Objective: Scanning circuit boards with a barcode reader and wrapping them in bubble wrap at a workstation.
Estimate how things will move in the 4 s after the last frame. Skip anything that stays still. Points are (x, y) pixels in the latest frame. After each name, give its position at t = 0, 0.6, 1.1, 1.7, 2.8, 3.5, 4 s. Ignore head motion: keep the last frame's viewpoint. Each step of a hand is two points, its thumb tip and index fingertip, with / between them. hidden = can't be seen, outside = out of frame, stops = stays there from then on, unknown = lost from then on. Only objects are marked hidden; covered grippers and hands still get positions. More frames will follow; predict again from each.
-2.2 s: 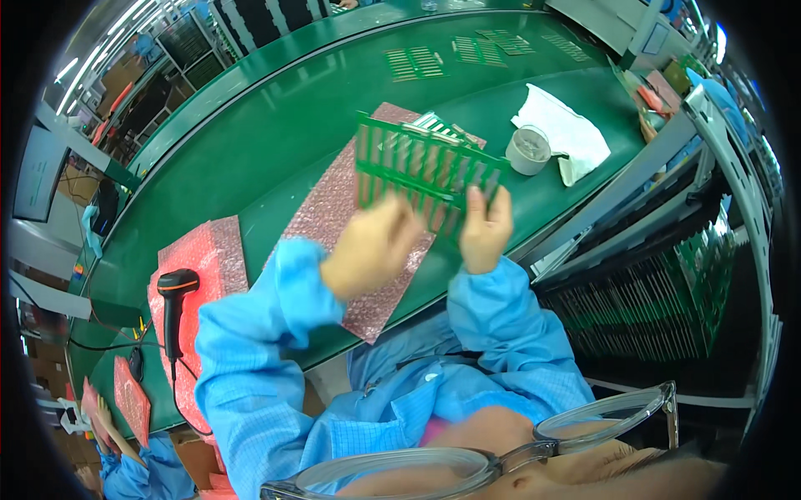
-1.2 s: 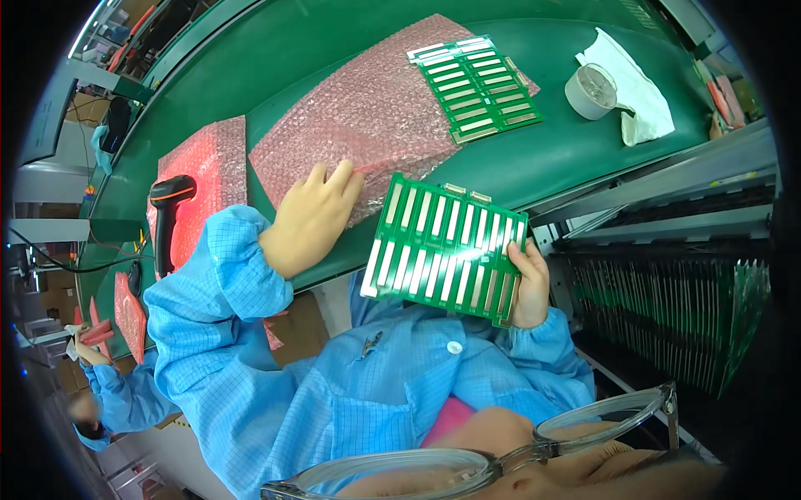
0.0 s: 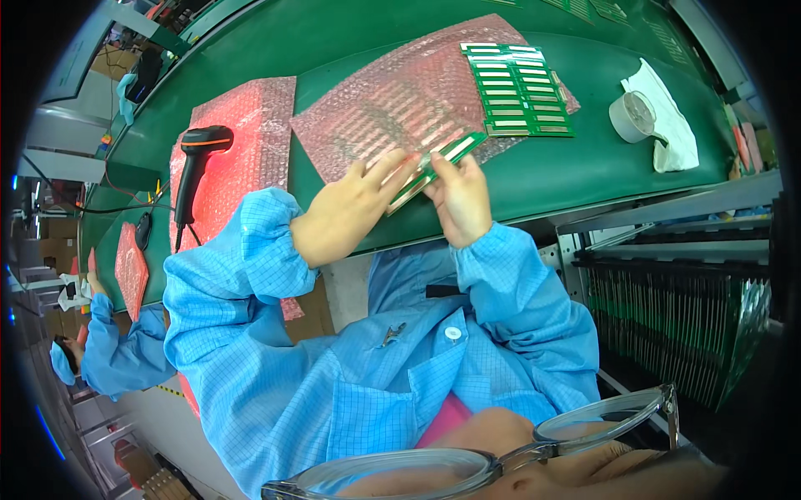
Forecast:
green circuit board: (403, 144) (362, 115) stops
green circuit board: (517, 90) (517, 90) (511, 89) (495, 233) (498, 99) (502, 94) (507, 94)
pink bubble wrap bag: (407, 106) (407, 108) (416, 104) (416, 104) (444, 110) (437, 115) (439, 115)
left hand: (375, 211)/(410, 156) (359, 213)/(406, 172) (371, 192)/(408, 153) (396, 188)/(429, 158) (494, 153)/(504, 129) (491, 128)/(473, 89) (501, 144)/(490, 107)
right hand: (432, 155)/(430, 143) (465, 148)/(459, 162) (553, 111)/(552, 116) (593, 215)/(588, 237) (556, 123)/(552, 113) (546, 132)/(557, 122) (595, 117)/(598, 116)

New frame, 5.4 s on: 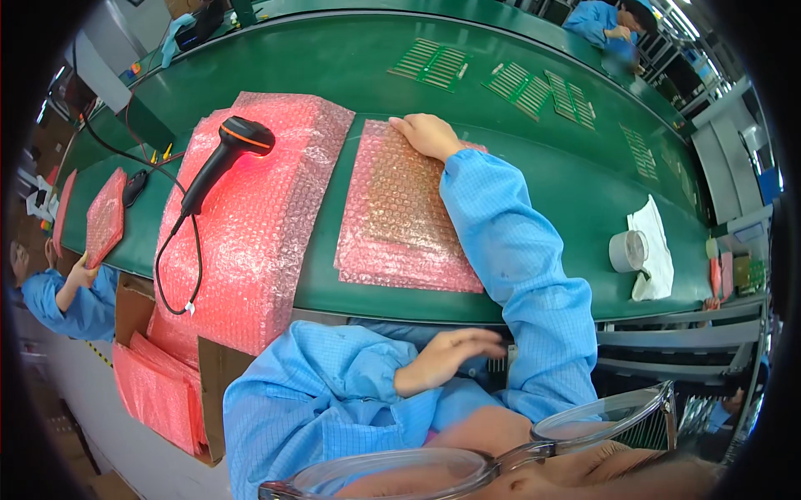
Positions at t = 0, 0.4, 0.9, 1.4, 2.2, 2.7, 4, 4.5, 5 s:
pink bubble wrap bag: (407, 210) (421, 202) (418, 211) stops
pink bubble wrap bag: (250, 219) (250, 219) (250, 219) (250, 219) (250, 219) (250, 219) (270, 210) (262, 190) (297, 183)
black and orange barcode scanner: (225, 156) (225, 156) (225, 156) (225, 156) (225, 156) (231, 152) (214, 151) (209, 148) (185, 157)
left hand: (473, 336)/(494, 328) (409, 245)/(407, 208) (396, 240)/(390, 204) (372, 243)/(359, 208) (253, 244)/(239, 227) (230, 242)/(228, 220) (207, 187)/(194, 180) (195, 188)/(182, 184) (176, 214)/(162, 205)
right hand: (392, 120)/(405, 131) (391, 127)/(403, 131) (451, 130)/(449, 129) (395, 196)/(398, 171) (421, 185)/(426, 168) (436, 171)/(439, 164) (330, 106)/(344, 98) (316, 107)/(327, 98) (368, 43)/(376, 45)

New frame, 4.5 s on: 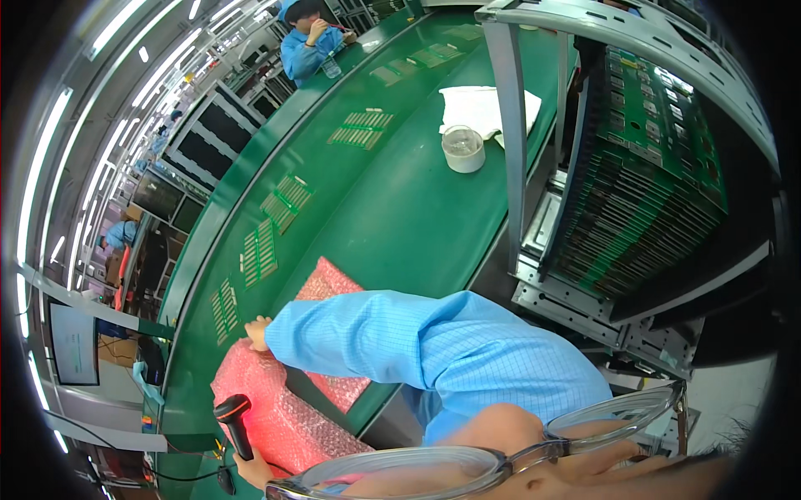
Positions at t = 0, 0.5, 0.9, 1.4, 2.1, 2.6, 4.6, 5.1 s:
pink bubble wrap bag: (282, 412) (269, 398) (329, 293) (379, 300) (375, 300) (373, 299) (369, 301) (362, 293)
black and orange barcode scanner: (235, 422) (226, 439) (177, 422) (217, 279) (235, 265) (248, 250) (246, 405) (246, 405)
left hand: (249, 448)/(242, 453) (250, 467)/(239, 470) (191, 440)/(180, 445) (224, 301)/(213, 308) (244, 283)/(232, 291) (255, 269)/(241, 272) (315, 378)/(295, 378) (285, 336)/(269, 336)
right hand: (250, 345)/(249, 334) (211, 306)/(214, 302) (373, 174)/(382, 166) (448, 193)/(452, 182) (446, 200)/(448, 188) (443, 202)/(446, 189) (436, 194)/(440, 180) (447, 203)/(457, 179)

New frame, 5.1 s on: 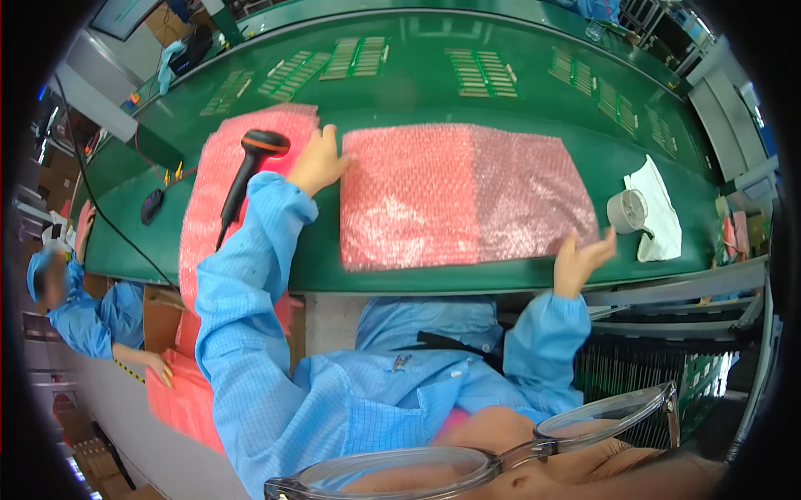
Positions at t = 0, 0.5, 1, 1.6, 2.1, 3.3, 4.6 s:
pink bubble wrap bag: (466, 196) (435, 191) (435, 191) (435, 191) (435, 191) (461, 194) (463, 193)
green circuit board: (355, 57) (339, 59) (346, 56) (424, 99) (555, 209) (442, 290) (410, 186)
green circuit board: (482, 72) (464, 77) (472, 63) (541, 188) hidden (545, 197) (545, 197)
left hand: (349, 145)/(333, 130) (375, 62)/(356, 67) (363, 23)/(354, 36) (426, 39)/(426, 67) (449, 261)/(457, 236) (367, 258)/(396, 231) (362, 269)/(395, 247)
right hand: (586, 224)/(609, 222) (497, 75)/(514, 85) (509, 50)/(513, 58) (580, 183)/(588, 185) (588, 241)/(592, 229) (489, 313)/(482, 292) (419, 234)/(413, 211)

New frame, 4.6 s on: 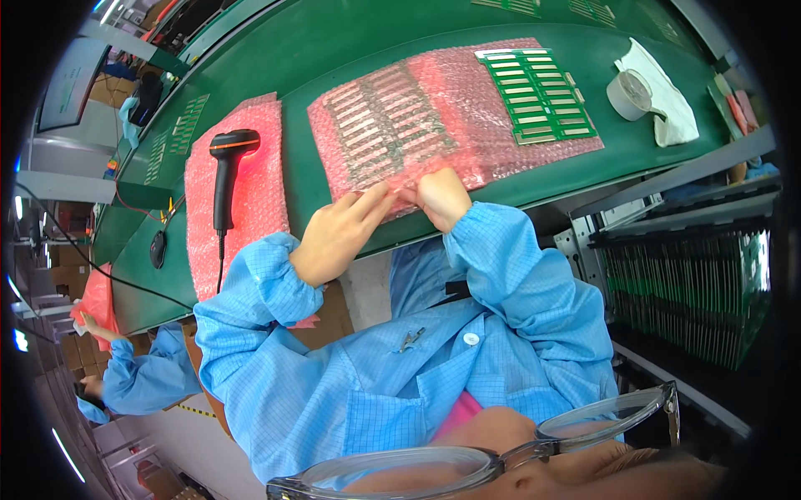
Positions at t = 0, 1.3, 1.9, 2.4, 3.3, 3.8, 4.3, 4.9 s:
pink bubble wrap bag: (451, 119) (477, 105) (462, 108) (455, 114) (447, 105) (443, 104) (387, 120) (383, 151)
green circuit board: (388, 125) (363, 120) (363, 120) (363, 120) (363, 120) (363, 120) (363, 120) hidden
green circuit board: (537, 95) (521, 239) (476, 121) (505, 92) (524, 86) (520, 79) (409, 99) (369, 135)
left hand: (364, 225)/(391, 191) (461, 120)/(476, 126) (475, 128)/(483, 108) (469, 92)/(454, 70) (492, 129)/(487, 98) (536, 161)/(504, 92) (476, 138)/(479, 147) (455, 229)/(459, 200)
right hand: (416, 172)/(403, 151) (566, 183)/(563, 178) (517, 99)/(511, 94) (458, 134)/(468, 99) (549, 88)/(560, 83) (530, 47)/(532, 65) (377, 41)/(378, 46) (322, 88)/(340, 80)

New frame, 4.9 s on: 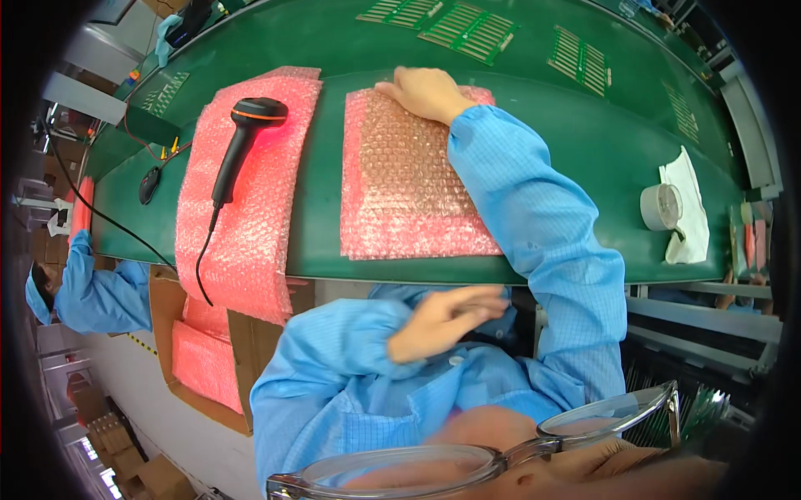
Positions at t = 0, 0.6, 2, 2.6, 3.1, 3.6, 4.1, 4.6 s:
pink bubble wrap bag: (413, 219) (430, 196) (120, 259) (128, 241) stops
pink bubble wrap bag: (417, 172) (425, 171) (113, 258) (128, 240) stops
black and orange barcode scanner: (244, 140) (244, 140) (244, 140) (244, 140) (230, 132) (322, 43) (274, 35) (353, 12)
green circuit board: (413, 156) (421, 157) (114, 252) hidden hidden hidden hidden hidden
left hand: (473, 301)/(485, 271) (356, 247)/(359, 198) (119, 274)/(118, 274) (99, 283)/(94, 290) (234, 140)/(226, 117) (313, 60)/(310, 44) (278, 44)/(268, 46) (350, 26)/(340, 23)
right hand: (385, 90)/(406, 87) (491, 129)/(503, 137) (360, 282)/(320, 269) (346, 285)/(318, 268) (354, 296)/(328, 281) (376, 300)/(358, 284) (393, 297)/(376, 286) (401, 297)/(383, 287)

